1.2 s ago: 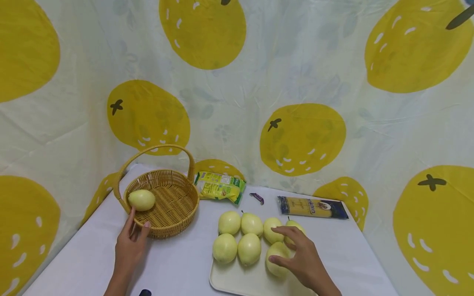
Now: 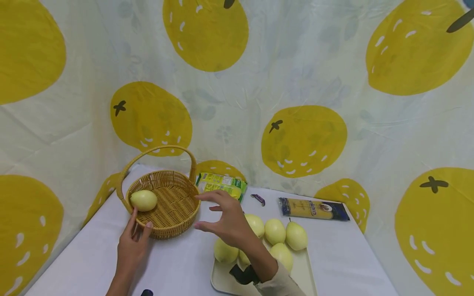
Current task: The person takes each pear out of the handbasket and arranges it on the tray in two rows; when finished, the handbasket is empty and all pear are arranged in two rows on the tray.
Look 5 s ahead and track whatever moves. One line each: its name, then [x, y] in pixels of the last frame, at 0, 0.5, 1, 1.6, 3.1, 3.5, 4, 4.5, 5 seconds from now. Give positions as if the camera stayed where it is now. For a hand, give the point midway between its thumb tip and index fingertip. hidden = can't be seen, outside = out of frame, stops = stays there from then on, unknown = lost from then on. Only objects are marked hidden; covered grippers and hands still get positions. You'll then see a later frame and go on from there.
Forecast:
pale yellow pear: [144, 201] [144, 201] [144, 201] [144, 201] [147, 203] [148, 196] [158, 192] [179, 198] [215, 212]
right hand: [197, 213] [170, 200] [156, 190] [150, 190] [150, 201] [150, 193] [160, 188] [182, 194] [219, 208]

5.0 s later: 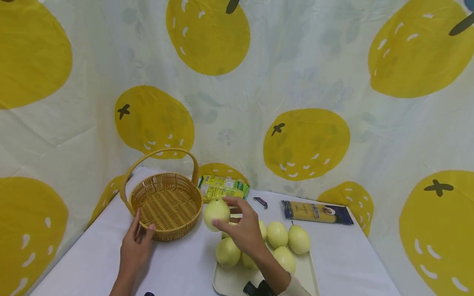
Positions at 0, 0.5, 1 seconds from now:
pale yellow pear: [217, 215] [260, 233] [302, 249]
right hand: [221, 210] [266, 226] [307, 242]

